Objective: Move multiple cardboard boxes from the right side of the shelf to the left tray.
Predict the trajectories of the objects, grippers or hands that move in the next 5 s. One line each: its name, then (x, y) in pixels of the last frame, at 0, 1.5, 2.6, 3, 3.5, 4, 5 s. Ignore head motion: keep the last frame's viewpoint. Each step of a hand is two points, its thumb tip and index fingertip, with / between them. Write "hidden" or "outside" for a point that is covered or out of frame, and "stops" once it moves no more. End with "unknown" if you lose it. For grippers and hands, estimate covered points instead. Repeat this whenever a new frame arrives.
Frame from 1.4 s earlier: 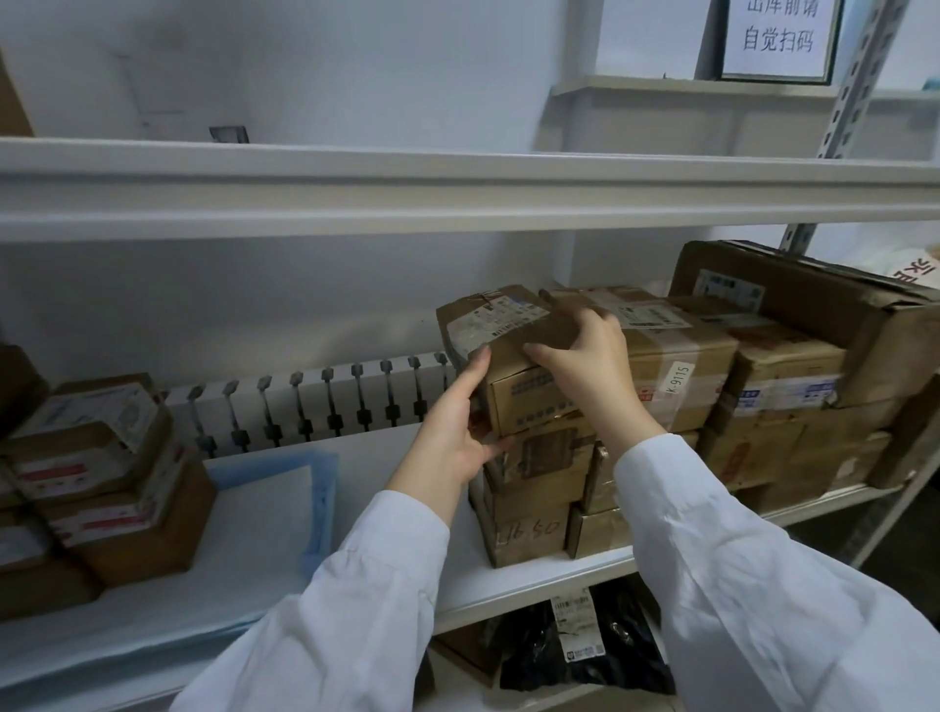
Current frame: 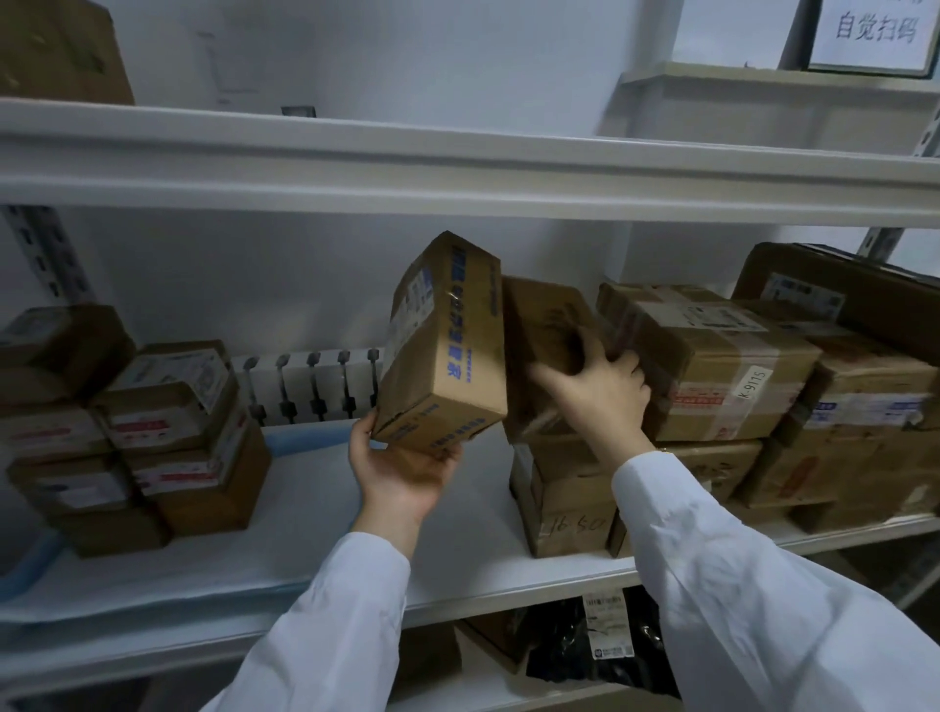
cardboard box with blue print and white label: (442, 345) (303, 472) (296, 530) stops
cardboard box with dark patch on its end: (546, 352) (377, 359) (272, 425) (263, 439) (279, 443) stops
flat brown box with small side label: (564, 470) (564, 470) (564, 470) (564, 470) (564, 470) (564, 470) (558, 448)
left hand: (387, 405)/(421, 397) (268, 480)/(273, 488) (239, 438)/(246, 431) (224, 450)/(234, 446) (251, 434)/(235, 420) (406, 455)/(410, 452) (543, 467)/(540, 467)
right hand: (527, 364)/(577, 327) (425, 335)/(389, 355) (282, 428)/(297, 415) (293, 429)/(302, 413) (346, 401)/(348, 391) (486, 410)/(494, 393) (585, 439)/(584, 407)

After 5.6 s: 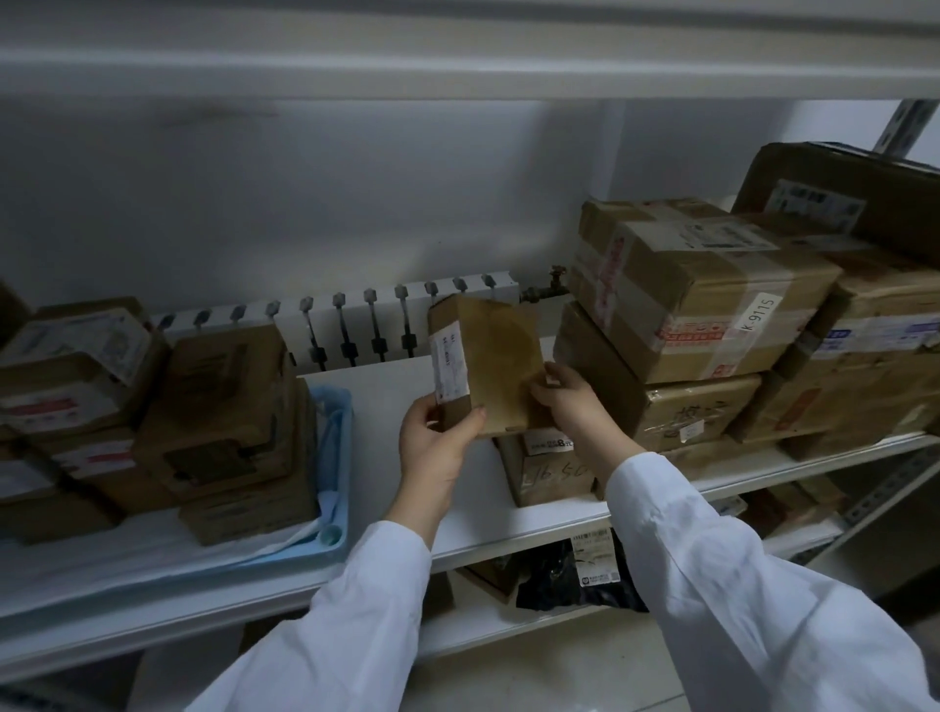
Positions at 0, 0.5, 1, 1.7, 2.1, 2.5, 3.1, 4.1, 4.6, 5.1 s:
flat brown box with small side label: (491, 364) (478, 357) (449, 392) (419, 404) (394, 383) (341, 337) (207, 357) (207, 408) stops
small cardboard box marked 16-50: (548, 467) (548, 467) (548, 467) (536, 434) (501, 349) (471, 293) (381, 266) (214, 276) (184, 295) (181, 293)
left hand: (481, 406)/(454, 388) (518, 417)/(474, 367) (413, 408)/(417, 413) (386, 420)/(391, 429) (352, 410)/(371, 409) (306, 378)/(314, 377) (142, 376)/(132, 385) (71, 371)/(78, 380) (100, 349)/(66, 308) (79, 355)/(66, 315)
right hand: (527, 378)/(537, 363) (475, 356)/(481, 353) (531, 373)/(533, 371) (502, 450)/(559, 395) (469, 410)/(529, 336) (430, 339)/(489, 291) (402, 258)/(381, 269) (76, 251)/(201, 212) (154, 325)/(246, 258) (193, 408)/(206, 322)

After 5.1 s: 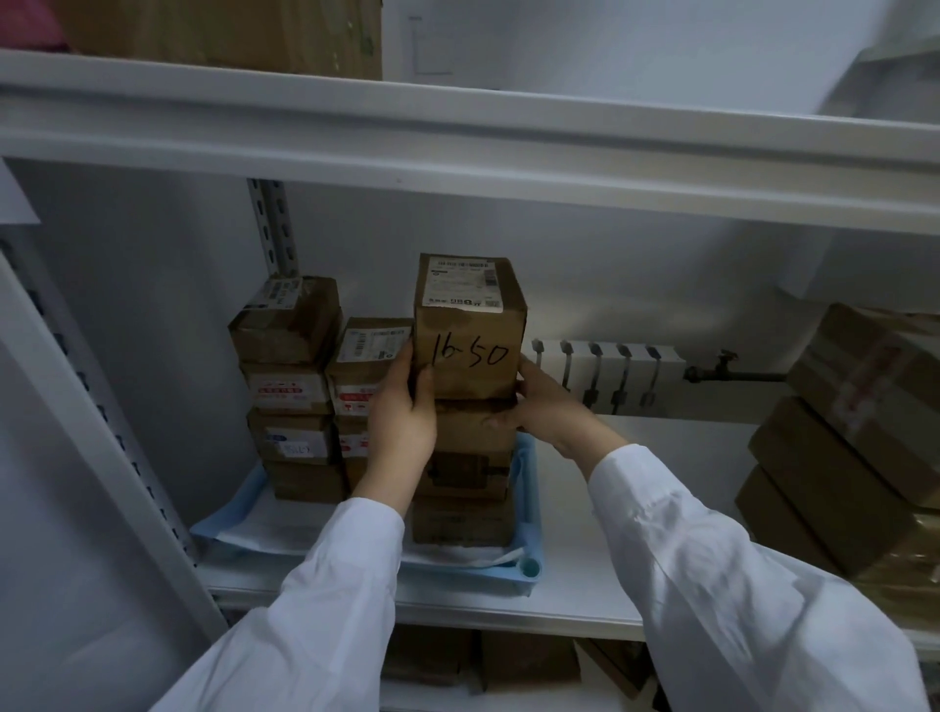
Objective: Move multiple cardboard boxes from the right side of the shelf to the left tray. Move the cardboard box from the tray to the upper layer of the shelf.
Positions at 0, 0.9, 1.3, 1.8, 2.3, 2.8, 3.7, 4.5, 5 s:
box with red-and-white tape labeled K-9115: (877, 396) (877, 396) (877, 396) (877, 396) (877, 396) (796, 391) (731, 385) (746, 309) (815, 232)
left hand: (425, 365)/(414, 332) (436, 375)/(409, 345) (469, 399)/(439, 371) (658, 382)/(684, 380) (835, 397)/(862, 400) outside outside/(932, 427) outside/(909, 345) unknown
right hand: (485, 424)/(492, 354) (495, 420)/(508, 359) (554, 416)/(543, 392) (700, 376)/(689, 360) (934, 364)/(905, 339) outside outside outside outside

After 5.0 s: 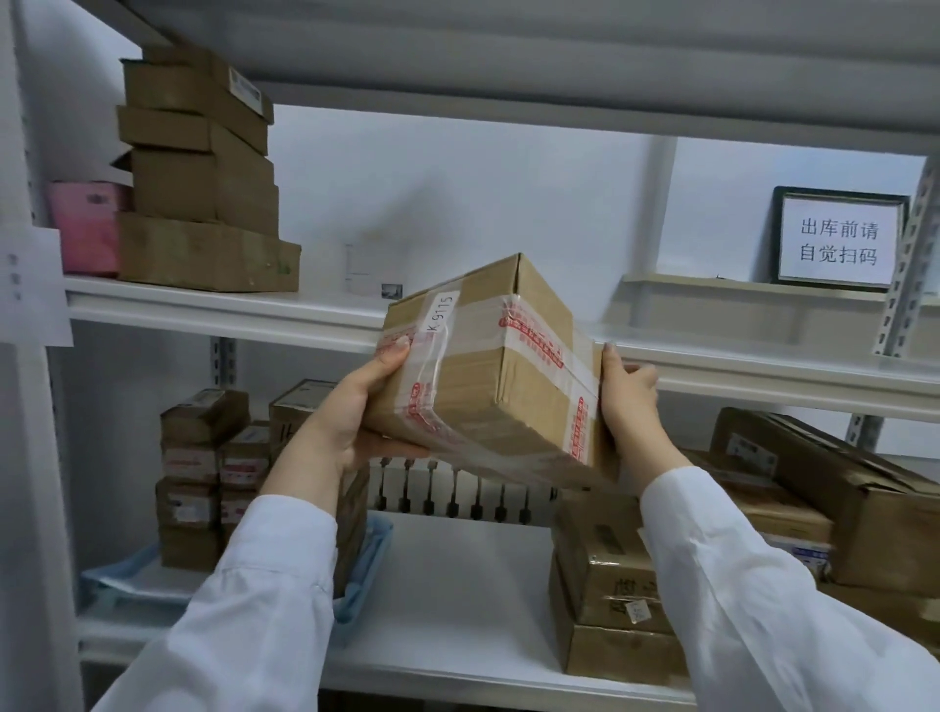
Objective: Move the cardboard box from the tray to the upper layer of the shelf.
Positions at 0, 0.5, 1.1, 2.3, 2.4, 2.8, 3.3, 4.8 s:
box with red-and-white tape labeled K-9115: (492, 370) (498, 261) (520, 234) (492, 277) stops
box with Chinese characters labeled K-4545: (608, 565) (608, 565) (608, 565) (608, 565) (608, 565) (608, 565) (608, 565) (589, 535)
left hand: (413, 346)/(434, 363) (409, 205)/(433, 236) (493, 217)/(471, 218) (452, 287)/(413, 266) (452, 298)/(414, 273) (463, 344)/(446, 330) (539, 450)/(527, 444) (545, 538)/(561, 560)
right hand: (610, 334)/(613, 367) (612, 180)/(570, 239) (573, 234)/(564, 231) (546, 313)/(566, 283) (550, 317)/(559, 293) (553, 361)/(542, 357) (615, 463)/(613, 453) (625, 513)/(627, 515)

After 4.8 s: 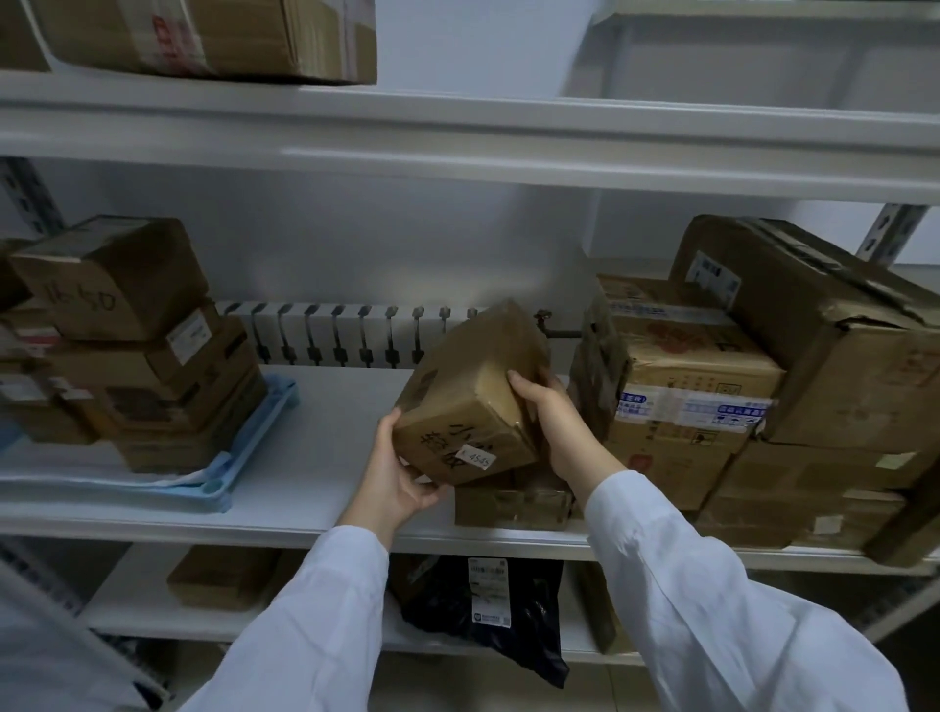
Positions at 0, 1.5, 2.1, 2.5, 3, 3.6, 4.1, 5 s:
box with Chinese characters labeled K-4545: (473, 396) (334, 364) (224, 202) outside outside outside outside outside
left hand: (407, 406)/(436, 426) (132, 308)/(173, 321) outside unknown
right hand: (507, 372)/(526, 369) (440, 280)/(418, 304) (413, 40)/(373, 95) outside unknown

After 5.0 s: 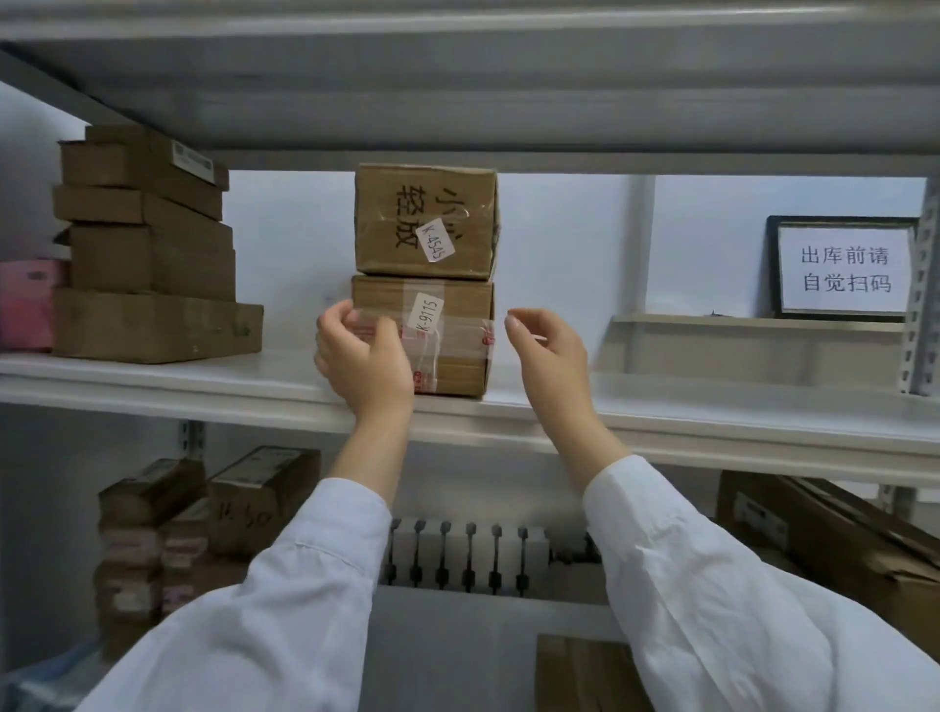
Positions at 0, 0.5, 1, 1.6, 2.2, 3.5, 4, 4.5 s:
plain clear-taped cardboard box with barcode: (587, 675) (587, 675) (587, 675) outside (621, 650) (535, 468) (473, 160) (464, 56)
left hand: (376, 316)/(354, 301) (469, 539)/(484, 530) (524, 645)/(528, 644) (554, 692)/outside (553, 645)/(567, 658) (442, 445)/(471, 438) (383, 172)/(404, 164) (394, 36)/(381, 28)
right hand: (511, 313)/(501, 311) (559, 553)/(548, 550) (598, 645)/(621, 641) (601, 688)/(609, 704) (669, 563)/(662, 553) (611, 375)/(592, 424) (634, 163)/(592, 167) (597, 46)/(579, 47)

